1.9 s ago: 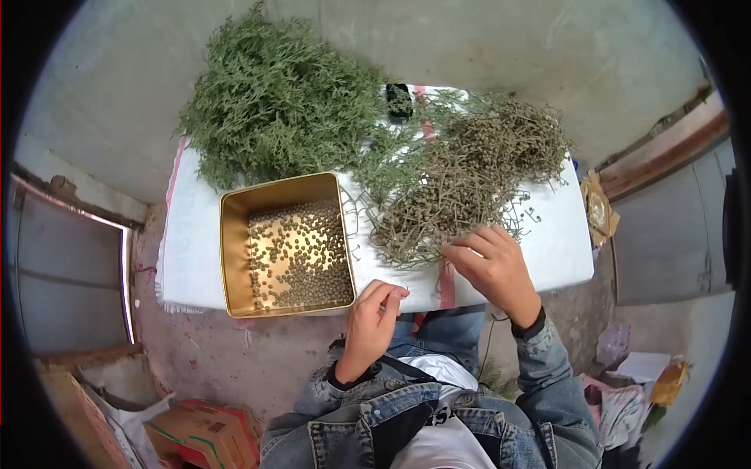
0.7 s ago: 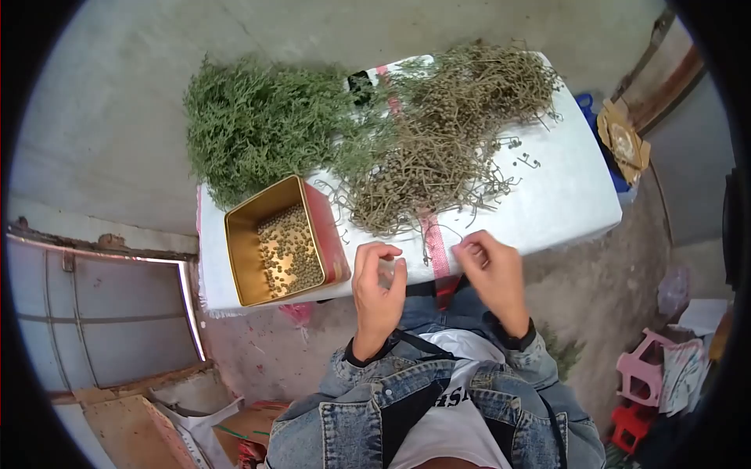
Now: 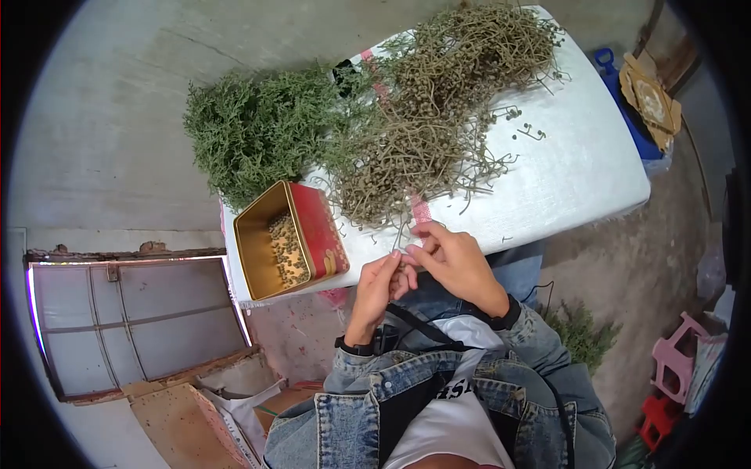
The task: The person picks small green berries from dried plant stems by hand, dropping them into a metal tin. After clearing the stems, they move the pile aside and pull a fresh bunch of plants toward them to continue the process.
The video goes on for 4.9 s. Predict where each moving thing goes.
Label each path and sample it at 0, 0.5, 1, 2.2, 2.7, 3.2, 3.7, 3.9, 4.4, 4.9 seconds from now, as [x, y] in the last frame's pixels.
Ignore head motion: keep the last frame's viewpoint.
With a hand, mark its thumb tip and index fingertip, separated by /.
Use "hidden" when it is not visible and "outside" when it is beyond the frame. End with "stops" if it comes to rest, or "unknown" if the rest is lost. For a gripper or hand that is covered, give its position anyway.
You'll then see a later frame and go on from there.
dried stem sprig with small green berries: [404, 230] [399, 235] [408, 232] [438, 230] [439, 222] [429, 235] [443, 223] [433, 230] [416, 211] [427, 222]
left hand: [397, 253]/[416, 268] [392, 265]/[385, 293] [362, 263]/[362, 270] [407, 224]/[409, 244] [435, 218]/[439, 240] [415, 212]/[428, 230] [436, 217]/[436, 242] [428, 211]/[429, 237] [411, 208]/[420, 233] [429, 220]/[423, 243]
right hand: [417, 246]/[424, 242] [415, 235]/[413, 234] [418, 246]/[427, 243] [445, 238]/[440, 243] [433, 244]/[436, 242] [432, 247]/[436, 246] [437, 249]/[440, 248] [434, 250]/[438, 249] [491, 258]/[481, 277] [473, 258]/[465, 264]

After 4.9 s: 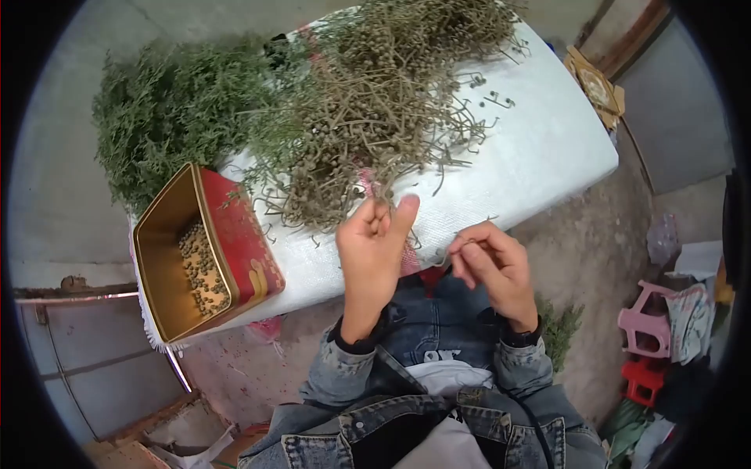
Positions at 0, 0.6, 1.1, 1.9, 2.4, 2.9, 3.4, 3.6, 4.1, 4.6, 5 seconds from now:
dried stem sprig with small green berries: [393, 205] [394, 206] [394, 206] [392, 215] [391, 230] [366, 239] [377, 243] [389, 243] [392, 242] [405, 253] [403, 246]
left hand: [401, 198]/[394, 231] [418, 321]/[406, 342] [421, 356]/[400, 378] [320, 269]/[339, 288] [394, 280]/[399, 302] [370, 251]/[384, 293] [379, 265]/[381, 311] [400, 279]/[390, 321] [432, 275]/[415, 290] [440, 298]/[429, 312] [451, 290]/[444, 306]
right hand: [471, 241]/[458, 252] [426, 335]/[432, 322] [438, 369]/[446, 359] [415, 253]/[426, 267] [401, 318]/[425, 316] [398, 333]/[416, 333] [452, 306]/[447, 326] [445, 258]/[442, 282] [414, 308]/[419, 318] [438, 318]/[442, 327] [430, 319]/[434, 323]

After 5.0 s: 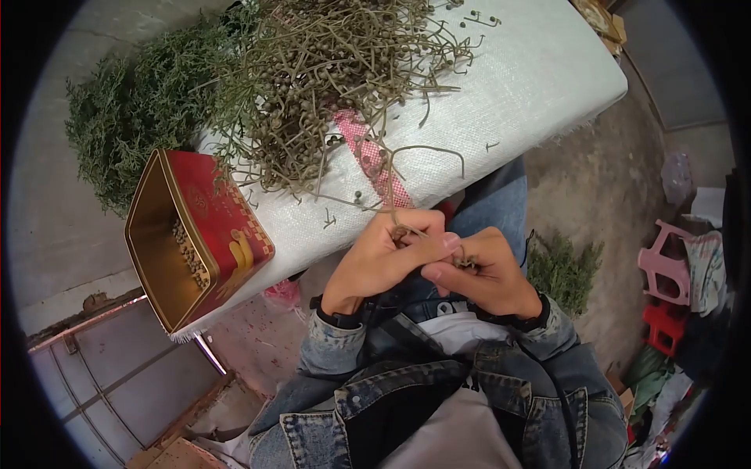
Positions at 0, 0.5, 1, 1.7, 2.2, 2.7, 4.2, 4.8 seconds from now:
dried stem sprig with small green berries: [387, 188] [363, 184] [364, 186] [368, 192] [378, 191] [335, 192] [359, 195] [348, 166]
left hand: [449, 234]/[444, 253] [405, 186]/[401, 230] [413, 204]/[416, 244] [413, 209]/[416, 259] [424, 202]/[423, 253] [376, 205]/[370, 256] [395, 207]/[417, 254] [375, 241]/[338, 227]
right hand: [429, 271]/[435, 274] [436, 273]/[443, 277] [422, 226]/[417, 244] [451, 258]/[459, 271] [456, 258]/[459, 272] [481, 246]/[487, 281] [490, 263]/[485, 292] [447, 215]/[458, 247]

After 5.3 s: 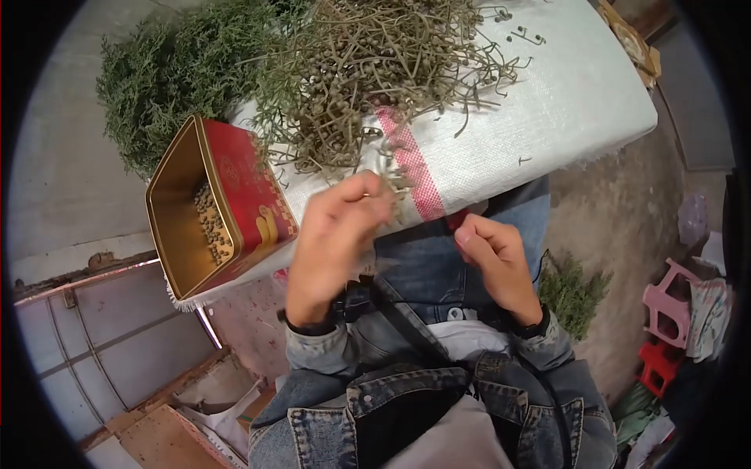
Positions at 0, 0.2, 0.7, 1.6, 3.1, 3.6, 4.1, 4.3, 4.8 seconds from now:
dried stem sprig with small green berries: [385, 182] [349, 193] [359, 197] [355, 179] [381, 148] stops
left hand: [385, 197]/[382, 203] [337, 177]/[342, 206] [356, 164]/[353, 198] [333, 157]/[339, 203] [412, 242]/[418, 278] [412, 269]/[411, 290] [364, 254]/[366, 289] [383, 247]/[382, 285] [388, 273]/[392, 300]
right hand: [458, 235]/[467, 254] [415, 235]/[430, 248] [382, 236]/[393, 250] [465, 223]/[450, 267] [413, 263]/[427, 251] [411, 290]/[431, 288] [487, 233]/[475, 259] [438, 251]/[445, 272] [395, 295]/[418, 289]

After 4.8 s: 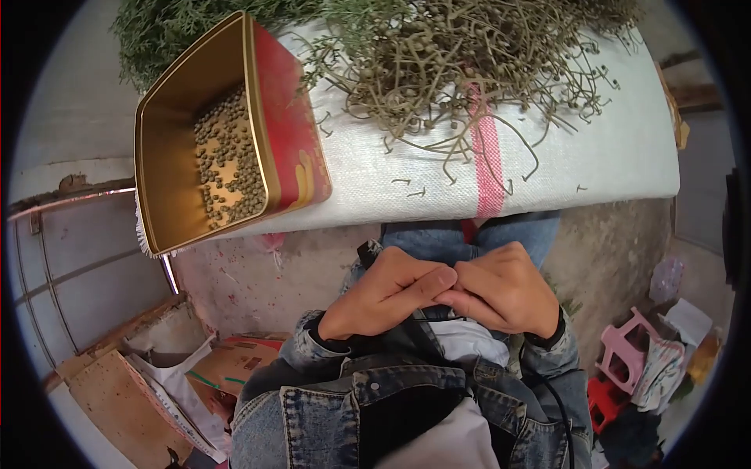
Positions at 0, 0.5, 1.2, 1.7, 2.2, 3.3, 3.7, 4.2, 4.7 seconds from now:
dried stem sprig with small green berries: [472, 131] [472, 131] [472, 131] [472, 131] [472, 131] [478, 104] [467, 155] [480, 168] [501, 177]
left hand: [451, 271]/[438, 300] [447, 292]/[437, 307] [375, 349]/[365, 342] [316, 331]/[307, 337] [112, 296]/[137, 297] [507, 116]/[501, 80] [504, 129]/[508, 124] [501, 153]/[509, 145] [522, 161]/[525, 160]
right hand: [445, 296]/[472, 293] [447, 302]/[464, 301] [386, 345]/[412, 347] [344, 211]/[379, 230] [258, 184]/[255, 162] [587, 175]/[573, 157] [549, 189]/[549, 160] [518, 190]/[536, 167] [537, 184]/[554, 161]

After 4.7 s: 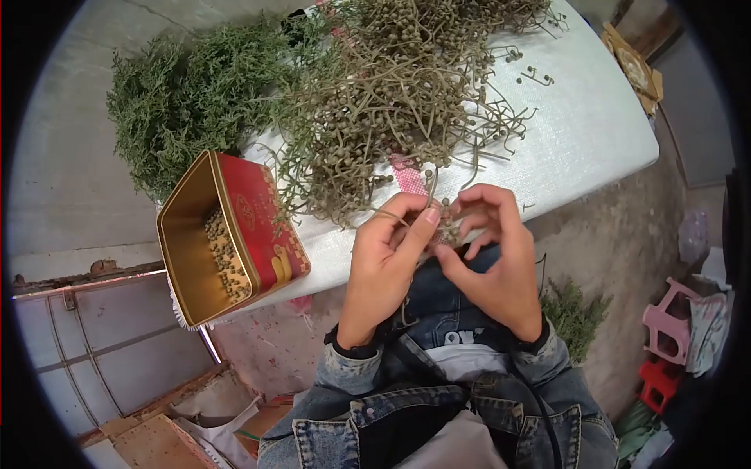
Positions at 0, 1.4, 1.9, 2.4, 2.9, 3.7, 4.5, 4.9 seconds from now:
dried stem sprig with small green berries: [439, 223] [440, 240] [433, 238] [431, 233] [433, 231] [460, 183] [401, 197] [400, 203]
left hand: [431, 213]/[440, 208] [438, 222]/[443, 227] [433, 221]/[438, 227] [425, 212]/[439, 218] [431, 213]/[440, 221] [464, 179]/[466, 221] [389, 159]/[402, 206] [425, 201]/[413, 199]
right hand: [450, 227]/[462, 202] [453, 238]/[466, 217] [457, 224]/[466, 206] [443, 230]/[455, 215] [449, 221]/[468, 213] [471, 232]/[484, 236] [527, 265]/[493, 285] [469, 245]/[463, 263]

